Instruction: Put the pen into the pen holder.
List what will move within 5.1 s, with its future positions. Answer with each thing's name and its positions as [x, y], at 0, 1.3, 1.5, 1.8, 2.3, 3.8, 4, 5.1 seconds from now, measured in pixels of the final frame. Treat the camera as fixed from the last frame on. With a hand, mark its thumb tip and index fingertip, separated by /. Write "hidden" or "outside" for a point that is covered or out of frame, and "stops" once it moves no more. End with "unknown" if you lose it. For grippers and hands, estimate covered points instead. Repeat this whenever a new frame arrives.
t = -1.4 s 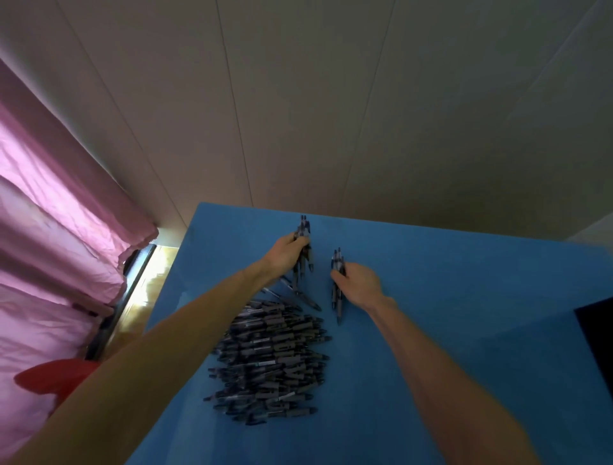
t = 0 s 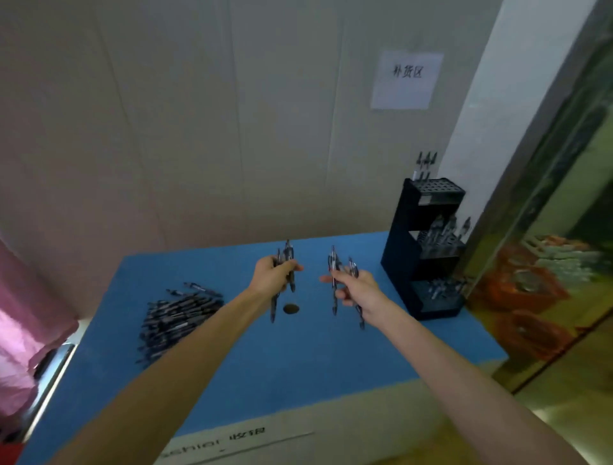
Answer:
bunch of black pens: [284, 271] [457, 150] [450, 152] [444, 156] [436, 169] [436, 143] [439, 144] [434, 157]
bunch of black pens: [343, 278] [503, 154] [477, 158] [470, 161] [463, 170] [470, 148] [471, 146] [484, 139]
left hand: [290, 262]/[291, 271] [464, 160]/[458, 157] [459, 161]/[453, 159] [452, 165]/[447, 164] [445, 181]/[438, 181] [444, 141]/[436, 141] [447, 143]/[437, 142] [446, 153]/[431, 154]
right hand: [333, 273]/[330, 275] [495, 154]/[493, 159] [467, 160]/[467, 165] [460, 164]/[462, 171] [454, 175]/[462, 180] [464, 151]/[463, 145] [462, 152]/[464, 147] [477, 128]/[475, 133]

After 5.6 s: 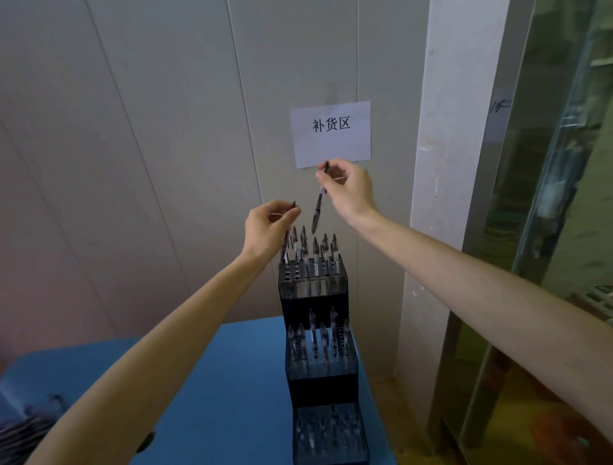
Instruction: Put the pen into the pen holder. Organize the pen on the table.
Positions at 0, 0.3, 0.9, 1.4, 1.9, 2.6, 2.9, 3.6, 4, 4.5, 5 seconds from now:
bunch of black pens: [287, 230] [289, 245] [284, 259] [286, 271] hidden hidden hidden hidden hidden hidden hidden
bunch of black pens: [320, 198] [315, 234] [315, 254] [317, 252] hidden hidden hidden hidden hidden hidden hidden
bunch of black pens: hidden hidden hidden hidden hidden hidden hidden hidden [4, 428] [23, 415] [20, 420]
left hand: [296, 209]/[295, 210] [296, 230]/[292, 225] [290, 242]/[287, 241] [289, 270]/[282, 258] [223, 311]/[208, 274] outside outside outside outside [9, 414]/[19, 409] [12, 420]/[20, 412]
right hand: [319, 173]/[317, 172] [308, 217]/[307, 215] [308, 226]/[308, 245] [312, 224]/[322, 247] [275, 260]/[293, 223] [90, 447]/[120, 381] [16, 458]/[64, 399] [36, 408]/[62, 399] [34, 412]/[51, 405] [27, 415]/[46, 405] [30, 416]/[47, 400]

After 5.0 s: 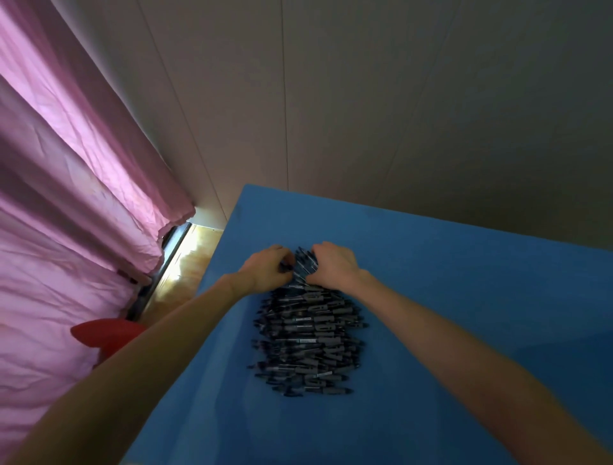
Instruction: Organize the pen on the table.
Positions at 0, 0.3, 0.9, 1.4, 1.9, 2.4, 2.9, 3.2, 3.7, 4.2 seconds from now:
bunch of black pens: [296, 275] [296, 278] [314, 279] [325, 269] [326, 265] [335, 263] [342, 260] [330, 248] [349, 237] [560, 341]
bunch of black pens: [307, 262] [317, 254] [334, 251] [341, 251] [347, 247] [360, 254] [367, 251] [373, 252] [407, 248] outside
left hand: [290, 273]/[291, 265] [293, 279]/[293, 268] [302, 282]/[304, 267] [313, 266]/[317, 238] [319, 257]/[314, 233] [346, 252]/[317, 242] [347, 256]/[337, 258] [335, 240]/[332, 252] [355, 227]/[358, 238] [610, 318]/[594, 365]
right hand: [307, 276]/[317, 262] [312, 270]/[326, 257] [347, 257]/[344, 248] [347, 255]/[349, 250] [343, 253]/[357, 247] [349, 251]/[368, 248] [360, 253]/[374, 253] [366, 252]/[381, 264] [405, 239]/[392, 252] outside

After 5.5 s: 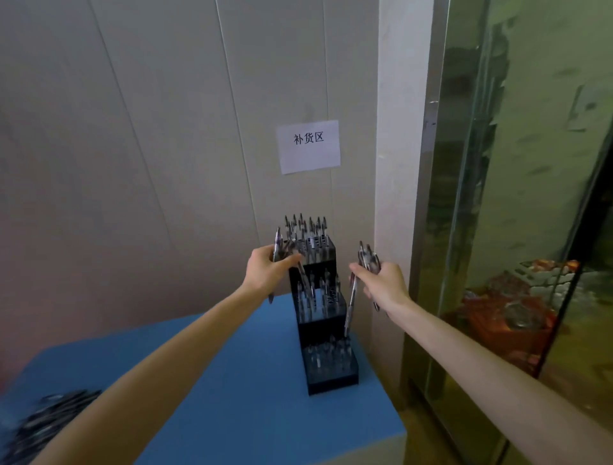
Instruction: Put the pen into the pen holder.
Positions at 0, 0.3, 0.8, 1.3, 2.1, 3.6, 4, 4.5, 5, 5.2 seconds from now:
bunch of black pens: [284, 255] [294, 247] [301, 264] [304, 272] [308, 280] [282, 261] [280, 268] [282, 275] stops
bunch of black pens: [365, 271] [354, 251] [338, 260] [332, 270] [335, 262] [327, 263] [323, 263] [324, 269] [303, 267] [313, 263]
left hand: [299, 255]/[291, 265] [307, 255]/[300, 257] [310, 272]/[302, 270] [313, 277]/[306, 274] [316, 288]/[306, 287] [276, 255]/[281, 268] [284, 258]/[288, 266] [286, 268]/[289, 267] stops
right hand: [354, 265]/[359, 279] [342, 253]/[343, 257] [330, 267]/[332, 269] [326, 275]/[330, 277] [331, 264]/[329, 258] [318, 268]/[324, 271] [317, 274]/[331, 271] [315, 273]/[332, 280] [296, 274]/[304, 276] [305, 272]/[311, 275]

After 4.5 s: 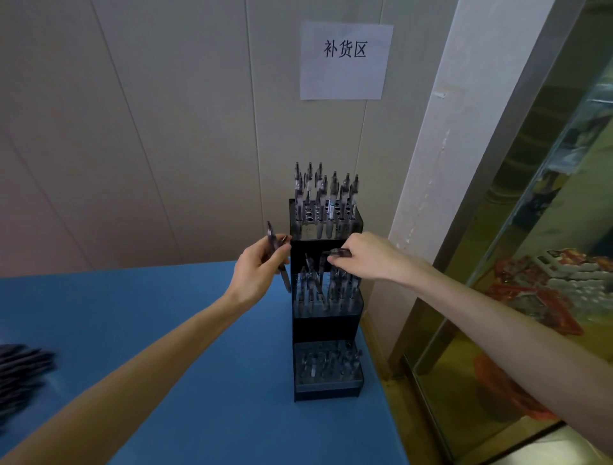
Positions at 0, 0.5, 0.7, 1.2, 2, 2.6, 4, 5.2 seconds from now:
bunch of black pens: [279, 253] [281, 249] [279, 251] [288, 255] [294, 260] [296, 261] [299, 245] [304, 271]
bunch of black pens: [341, 253] [311, 246] [327, 244] [343, 230] [329, 247] [331, 253] [345, 245] [336, 270]
left hand: [286, 244]/[291, 242] [291, 247]/[296, 236] [288, 249]/[294, 238] [296, 251]/[304, 243] [301, 258]/[308, 249] [304, 250]/[310, 260] [303, 230]/[302, 221] [314, 254]/[308, 258]
right hand: [328, 257]/[351, 270] [299, 254]/[311, 260] [313, 255]/[321, 259] [330, 230]/[336, 235] [315, 244]/[324, 253] [317, 255]/[319, 247] [345, 230]/[336, 233] [342, 253]/[335, 250]

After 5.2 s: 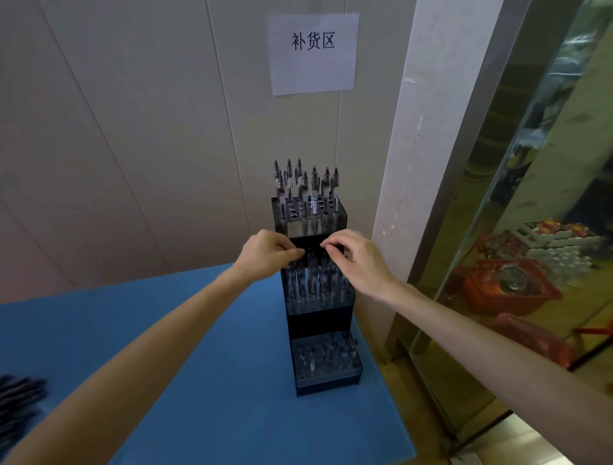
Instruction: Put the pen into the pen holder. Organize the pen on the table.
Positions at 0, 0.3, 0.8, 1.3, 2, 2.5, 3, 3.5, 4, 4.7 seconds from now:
bunch of black pens: hidden hidden hidden hidden outside outside outside outside outside [11, 361]
left hand: [301, 250]/[296, 255] [300, 246]/[285, 271] [303, 306]/[272, 276] [101, 362]/[81, 305] outside outside outside outside outside outside
right hand: [329, 246]/[322, 244] [323, 258]/[325, 238] [333, 312]/[348, 259] [173, 338]/[200, 270] outside outside outside outside outside/[13, 363] [20, 367]/[32, 358]

